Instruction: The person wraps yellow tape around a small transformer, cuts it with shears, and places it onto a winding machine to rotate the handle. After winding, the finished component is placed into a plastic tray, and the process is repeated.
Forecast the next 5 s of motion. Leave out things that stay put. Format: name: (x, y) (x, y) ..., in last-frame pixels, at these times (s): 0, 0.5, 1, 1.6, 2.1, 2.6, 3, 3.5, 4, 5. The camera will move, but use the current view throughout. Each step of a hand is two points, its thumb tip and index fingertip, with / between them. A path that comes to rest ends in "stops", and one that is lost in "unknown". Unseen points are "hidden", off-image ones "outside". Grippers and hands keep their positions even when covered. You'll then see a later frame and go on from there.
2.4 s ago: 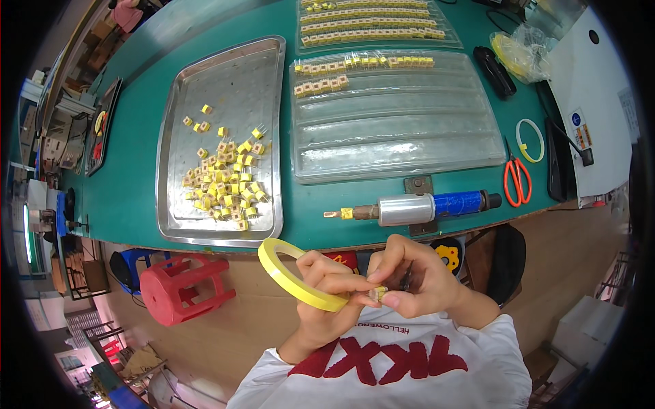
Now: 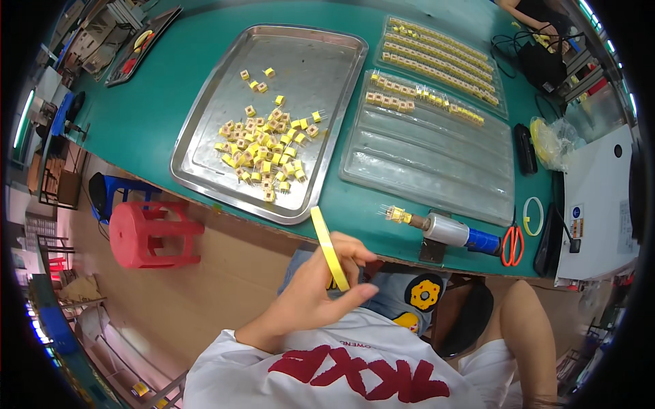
yellow tape roll: (330, 248) (379, 274) (384, 276) (374, 262) (372, 261) (370, 258) (368, 256) (366, 256) stops
small black shears: hidden hidden hidden (444, 297) (442, 296) (444, 296) (442, 296) (423, 325) (437, 293) (431, 298)
left hand: (397, 289)/(397, 256) (402, 323)/(414, 296) (405, 326)/(418, 299) (393, 303)/(399, 288) (390, 298)/(402, 280) (392, 297)/(401, 277) (388, 296)/(396, 278) (389, 295)/(402, 272) (388, 290)/(405, 267) (392, 295)/(399, 271)

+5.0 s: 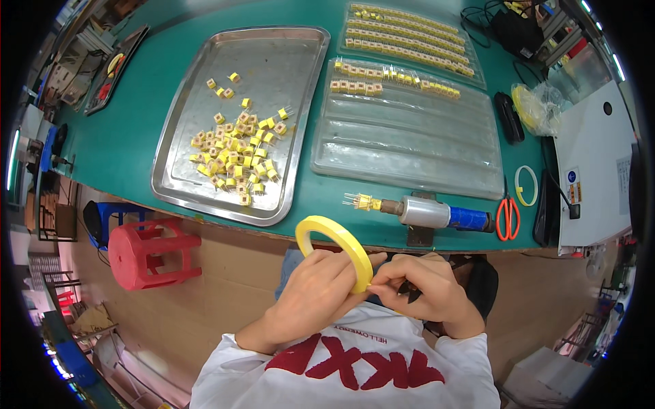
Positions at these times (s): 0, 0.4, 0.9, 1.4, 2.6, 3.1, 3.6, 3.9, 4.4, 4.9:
yellow tape roll: (334, 254) (369, 264) (359, 225) (360, 218) (362, 220) (357, 221) (359, 234) (357, 232) (363, 214) (366, 199)
small black shears: (410, 291) (426, 299) (411, 177) (398, 169) (415, 205) (509, 215) (521, 268) (510, 195) (509, 197) (502, 241)
black winding machine crank handle: (490, 223) (490, 223) (490, 223) (490, 223) (490, 223) (490, 223) (493, 247) (481, 191) (479, 194) (487, 239)
left hand: (372, 291)/(374, 265) (378, 311)/(373, 306) (367, 243)/(366, 288) (365, 238)/(363, 281) (368, 244)/(364, 281) (361, 251)/(368, 280) (355, 269)/(358, 282) (354, 252)/(361, 268) (359, 233)/(365, 253) (367, 222)/(371, 236)
right hand: (374, 289)/(381, 279) (388, 301)/(397, 284) (385, 205)/(394, 191) (379, 202)/(387, 195) (382, 223)/(383, 211) (475, 191)/(473, 177) (515, 274)/(512, 243) (490, 189)/(496, 187) (489, 196)/(495, 193) (484, 251)/(489, 238)

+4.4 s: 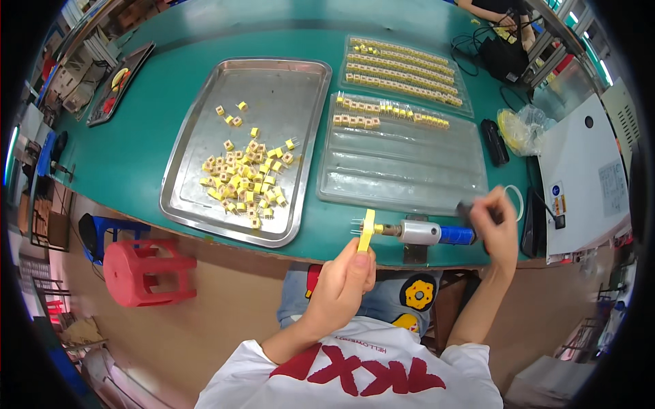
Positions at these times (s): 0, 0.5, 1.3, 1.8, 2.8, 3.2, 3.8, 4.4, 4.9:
yellow tape roll: (365, 235) (367, 222) (364, 227) (366, 224) (238, 200) (193, 202) (347, 285) (338, 281) (320, 288)
small yellow transformer: (367, 227) (368, 228) (367, 225) (367, 225) (248, 213) hidden hidden hidden hidden
small yellow transformer: (376, 123) (376, 123) (376, 123) (376, 123) (376, 123) (381, 124) (382, 319) (369, 318) (373, 319)
small black shears: (494, 215) (490, 253) (416, 249) (392, 233) (437, 129) (400, 121) (424, 303) (408, 305) (403, 295)
black winding machine crank handle: (467, 214) (475, 253) (478, 245) (479, 237) stops
left hand: (362, 251)/(367, 270) (369, 241)/(372, 254) (349, 232)/(371, 259) (356, 235)/(375, 260) (267, 220)/(256, 216) (221, 222)/(204, 201) (377, 329)/(379, 309) (377, 325)/(371, 305) (378, 317)/(374, 308)
right hand: (475, 215)/(481, 212) (473, 263)/(478, 252) (424, 253)/(429, 231) (406, 260)/(393, 237) (425, 137)/(425, 115) (392, 129)/(392, 115) (393, 320)/(387, 294) (383, 324)/(377, 310) (381, 319)/(377, 310)

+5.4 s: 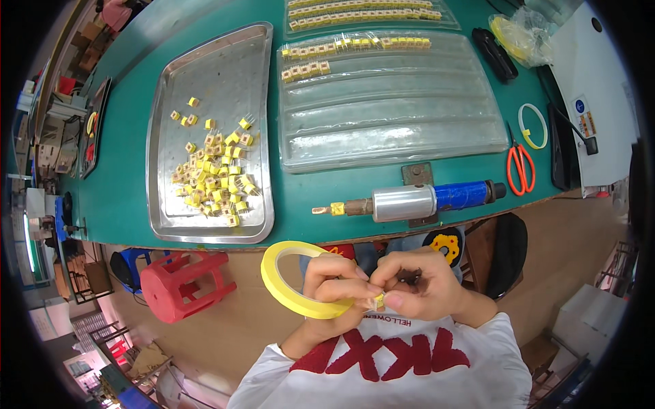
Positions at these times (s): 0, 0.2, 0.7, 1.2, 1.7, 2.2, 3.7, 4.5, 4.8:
yellow tape roll: (306, 279) (303, 282) (308, 277) (300, 279) (306, 276) (326, 271) (312, 270) (307, 272) (306, 273)
small yellow transformer: (378, 302) (377, 300) (376, 303) (375, 292) (372, 294) (373, 307) (374, 297) (379, 290) (380, 289)
small black shears: (408, 276) (408, 275) (408, 274) (408, 266) (412, 281) (429, 288) (423, 280) (413, 275) (411, 272)
left hand: (385, 290)/(375, 290) (383, 289)/(373, 289) (384, 293)/(373, 285) (376, 280)/(369, 277) (381, 292)/(367, 277) (381, 312)/(371, 288) (381, 292)/(368, 281) (377, 283)/(370, 273) (376, 283)/(369, 273)
right hand: (386, 300)/(378, 292) (382, 301)/(375, 290) (377, 315)/(373, 288) (382, 301)/(371, 283) (381, 301)/(374, 281) (389, 309)/(378, 294) (387, 305)/(376, 280) (385, 295)/(380, 276) (386, 298)/(380, 277)

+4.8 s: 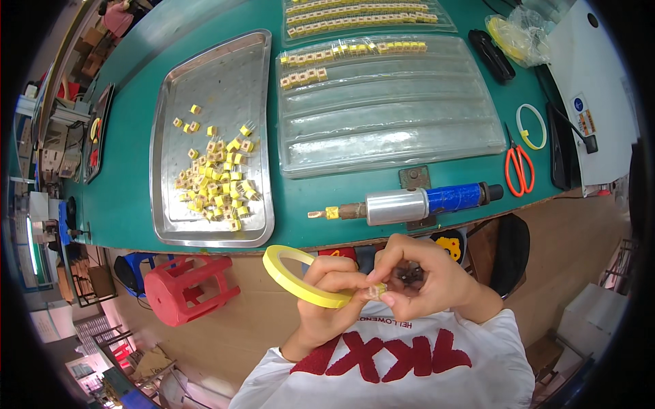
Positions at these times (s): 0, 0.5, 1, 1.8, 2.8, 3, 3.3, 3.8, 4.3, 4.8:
yellow tape roll: (306, 276) (314, 270) (257, 225) (255, 218) (296, 269) (310, 272) (319, 266) (329, 263) (332, 264) (340, 242)
small yellow transformer: (378, 291) (371, 302) (310, 218) (302, 214) (323, 209) stops
small black shears: (408, 275) (413, 274) (420, 265) (454, 258) (411, 285) (406, 301) (412, 303) (405, 321) (413, 311) (384, 240)
left hand: (375, 286)/(367, 276) (380, 299)/(368, 285) (324, 222)/(306, 210) (320, 216)/(308, 203) (363, 282)/(343, 269) (371, 285)/(357, 268) (376, 282)/(367, 266) (378, 283)/(371, 266) (381, 290)/(371, 268) (347, 278)/(377, 295)
right hand: (384, 300)/(378, 280) (382, 305)/(370, 285) (394, 283)/(389, 260) (432, 267)/(430, 256) (369, 285)/(358, 262) (365, 291)/(354, 273) (374, 285)/(368, 273) (377, 296)/(380, 287) (378, 298)/(370, 280) (344, 246)/(344, 241)

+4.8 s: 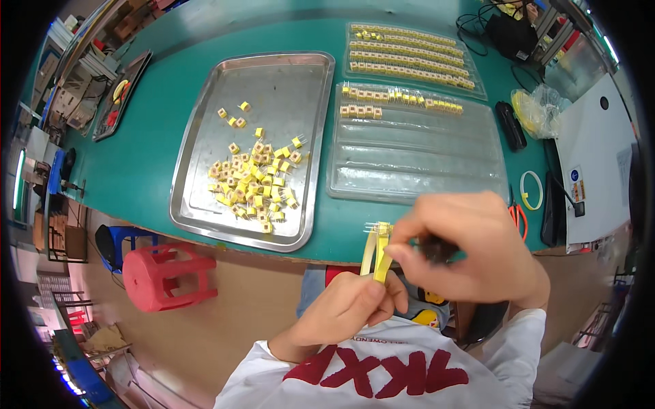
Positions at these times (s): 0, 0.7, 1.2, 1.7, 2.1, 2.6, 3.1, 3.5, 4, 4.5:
yellow tape roll: (376, 256) (378, 249) (374, 249) (376, 250) (379, 251) (378, 249) (376, 248) (376, 252) (379, 244) (380, 239)
small black shears: (436, 248) (426, 201) (407, 195) (440, 199) (441, 219) (427, 210) (524, 227) (523, 275) (518, 270) (513, 265)
black winding machine crank handle: (495, 234) (495, 234) (495, 234) (495, 234) (495, 234) (495, 234) (495, 234) (499, 259) (489, 258) (489, 256)
left hand: (384, 284)/(394, 307) (383, 270)/(406, 299) (383, 272)/(402, 299) (383, 271)/(404, 300) (383, 272)/(406, 297) (386, 270)/(402, 299) (382, 276)/(397, 286) (376, 283)/(383, 287) (378, 262)/(384, 278) (378, 257)/(382, 277)
right hand: (403, 251)/(407, 247) (398, 224)/(405, 216) (385, 227)/(389, 228) (408, 220)/(398, 214) (410, 244)/(393, 226) (394, 240)/(410, 236) (506, 208)/(500, 202) (523, 276)/(526, 258) (502, 279)/(511, 257) (498, 276)/(509, 253)

